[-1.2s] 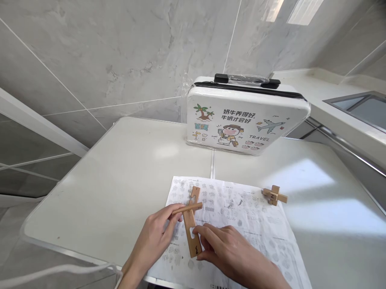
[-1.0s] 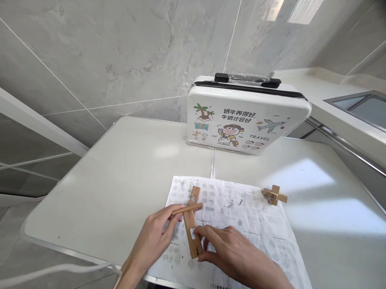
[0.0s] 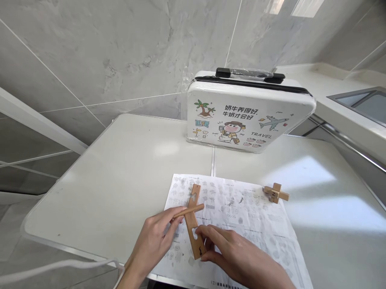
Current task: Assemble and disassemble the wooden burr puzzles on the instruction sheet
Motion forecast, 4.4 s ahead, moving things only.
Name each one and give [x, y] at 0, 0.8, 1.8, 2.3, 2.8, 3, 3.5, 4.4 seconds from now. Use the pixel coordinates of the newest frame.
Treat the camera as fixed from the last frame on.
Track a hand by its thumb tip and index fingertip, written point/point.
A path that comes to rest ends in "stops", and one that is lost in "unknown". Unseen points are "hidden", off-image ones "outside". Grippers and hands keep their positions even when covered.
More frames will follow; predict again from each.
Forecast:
brown slotted wooden puzzle bar: [190, 210] [196, 218] [197, 217] [195, 218] [180, 216] [177, 218] [175, 219] [197, 225]
brown notched wooden puzzle bar with dark mark: [195, 234] [196, 227] [195, 227] [193, 228] [179, 225] [176, 229] [174, 230] [203, 234]
brown notched wooden puzzle bar: [194, 196] [194, 196] [194, 196] [194, 196] [192, 198] [192, 200] [199, 203] [205, 226]
left hand: [181, 218]/[187, 211] [186, 225]/[196, 216] [185, 226]/[195, 215] [182, 228]/[192, 217] [170, 227]/[176, 215] [166, 230]/[172, 219] [164, 231]/[170, 220] [190, 229]/[193, 217]
right hand: [205, 256]/[195, 238] [206, 247]/[194, 231] [206, 245]/[197, 237] [203, 246]/[195, 241] [199, 213]/[196, 194] [195, 209]/[192, 189] [200, 208]/[201, 194] [209, 222]/[198, 217]

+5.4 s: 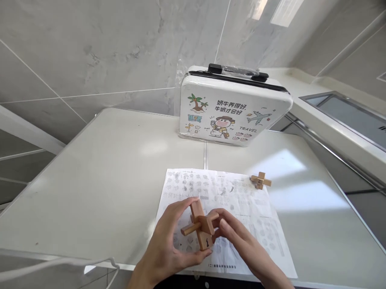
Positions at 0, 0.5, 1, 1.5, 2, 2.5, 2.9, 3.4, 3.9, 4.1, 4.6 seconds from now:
brown slotted wooden puzzle bar: [195, 226] [241, 212] [270, 197] stops
brown notched wooden puzzle bar with dark mark: [201, 226] [240, 211] [268, 196] stops
brown notched wooden puzzle bar: [207, 225] [241, 218] [269, 200] stops
left hand: [204, 247]/[194, 201] [203, 231]/[199, 197] [177, 211]/[174, 198] [176, 208]/[173, 198] [175, 208]/[172, 196] [176, 188]/[172, 177] [179, 161]/[177, 157] [174, 157]/[176, 155] [168, 158]/[174, 154] [169, 158]/[174, 154] [169, 158]/[171, 152]
right hand: [218, 221]/[205, 222] [243, 223]/[239, 229] [275, 205]/[269, 205] [275, 203]/[267, 203] [274, 221]/[270, 222] [263, 224]/[257, 226] stops

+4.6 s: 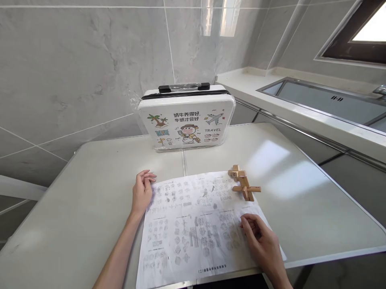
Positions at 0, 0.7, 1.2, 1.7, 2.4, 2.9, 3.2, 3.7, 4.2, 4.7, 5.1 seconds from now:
small light wooden burr puzzle: [236, 173] [236, 173] [236, 173] [236, 173] [236, 173] [233, 173] [222, 164] [180, 183] [182, 184] [185, 193] [184, 187]
left hand: [148, 178]/[150, 172] [145, 190]/[145, 192] [151, 193]/[152, 196] [157, 195]/[160, 201] [181, 208]/[186, 215] [177, 204]/[183, 211] [177, 198]/[182, 205] [185, 191]/[182, 178] [187, 193]/[181, 177] [186, 204]/[188, 188] [189, 197]/[182, 183]
right hand: [243, 220]/[241, 223] [243, 220]/[242, 224] [244, 221]/[242, 223] [245, 222]/[242, 223] [254, 182]/[253, 183] [239, 171]/[246, 178] [228, 163]/[230, 169] [186, 183]/[185, 186] [192, 181]/[189, 182] [189, 200]/[189, 205] [186, 192]/[187, 189]

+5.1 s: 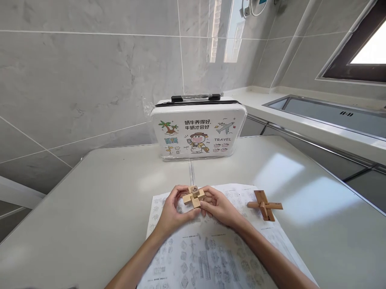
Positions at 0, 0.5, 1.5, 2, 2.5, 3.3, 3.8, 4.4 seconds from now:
small light wooden burr puzzle: [194, 197] [192, 196] [192, 192] [192, 191] [188, 189] [187, 194] [189, 198] [173, 196]
left hand: [200, 209]/[192, 192] [197, 206]/[191, 190] [191, 202]/[186, 190] [191, 199]/[190, 198] [181, 190]/[178, 199] [185, 200]/[178, 208] [195, 205]/[195, 187] [173, 195]/[178, 188]
right hand: [197, 202]/[197, 199] [199, 198]/[197, 195] [202, 192]/[199, 188] [202, 191]/[199, 188] [202, 191]/[201, 190] [203, 194]/[203, 194] [198, 197]/[195, 197] [201, 197]/[196, 199]

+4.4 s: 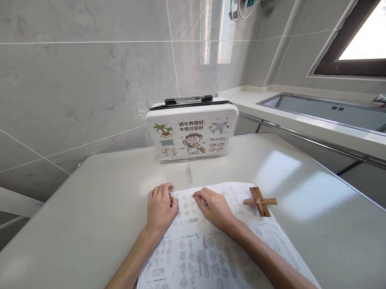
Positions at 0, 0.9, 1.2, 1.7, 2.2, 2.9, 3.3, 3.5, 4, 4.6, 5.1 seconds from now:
brown slotted wooden puzzle bar: [261, 201] [261, 201] [261, 201] [261, 201] [261, 203] [211, 202] [200, 216] [200, 214] [198, 211] [198, 211] [196, 206]
brown notched wooden puzzle bar with dark mark: [260, 201] [260, 201] [260, 201] [260, 201] [259, 202] [213, 203] [201, 215] [201, 212] [197, 208] [197, 210] [195, 205]
brown notched wooden puzzle bar: [259, 204] [259, 204] [259, 204] [259, 204] [259, 205] [213, 196] [200, 212] [200, 209] [197, 206] [198, 207] [195, 204]
small light wooden burr puzzle: [171, 198] [160, 201] stops
left hand: [170, 197]/[175, 189] [191, 204]/[191, 190] [194, 208]/[196, 191] [195, 211]/[198, 193] [195, 211]/[198, 194] [206, 227]/[194, 188] [207, 246]/[203, 195] [209, 243]/[203, 195] [209, 234]/[199, 192] [210, 238]/[200, 193] [206, 221]/[194, 189]
right hand: [198, 198]/[193, 199] [199, 198]/[194, 199] [199, 199]/[195, 200] [209, 206]/[204, 209] [257, 209]/[252, 211] [221, 210]/[235, 222] [212, 218]/[224, 221] [210, 214]/[222, 221] [204, 205]/[215, 215] [205, 205]/[215, 219] [209, 193]/[209, 203]

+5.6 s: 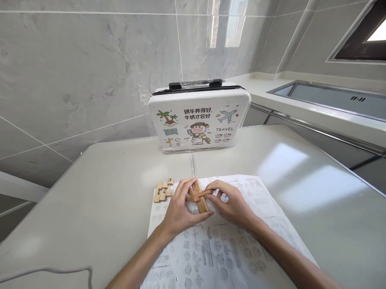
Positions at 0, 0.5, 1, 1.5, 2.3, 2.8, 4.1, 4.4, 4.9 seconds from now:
brown slotted wooden puzzle bar: [200, 198] [200, 199] [199, 198] [195, 192] [196, 191] [197, 192] [200, 198] [200, 200] [202, 202]
brown notched wooden puzzle bar with dark mark: [202, 194] [203, 195] [202, 201] [196, 195] [196, 191] [197, 193] [203, 206] [204, 207] [205, 211]
brown notched wooden puzzle bar: [193, 194] [194, 195] [200, 205] [212, 190] [208, 193] [208, 188] stops
left hand: [212, 212]/[199, 180] [214, 214]/[201, 182] [208, 207]/[199, 180] [203, 199]/[192, 176] [205, 200]/[187, 175] [207, 203]/[191, 181] [197, 199]/[205, 189] [197, 200]/[206, 189] [199, 203]/[207, 194]
right hand: [208, 195]/[205, 194] [209, 196]/[205, 197] [204, 210]/[202, 184] [208, 200]/[211, 174] [205, 202]/[203, 180] [209, 195]/[204, 186] [213, 199]/[214, 199] [214, 202]/[216, 201] [215, 205]/[217, 204]

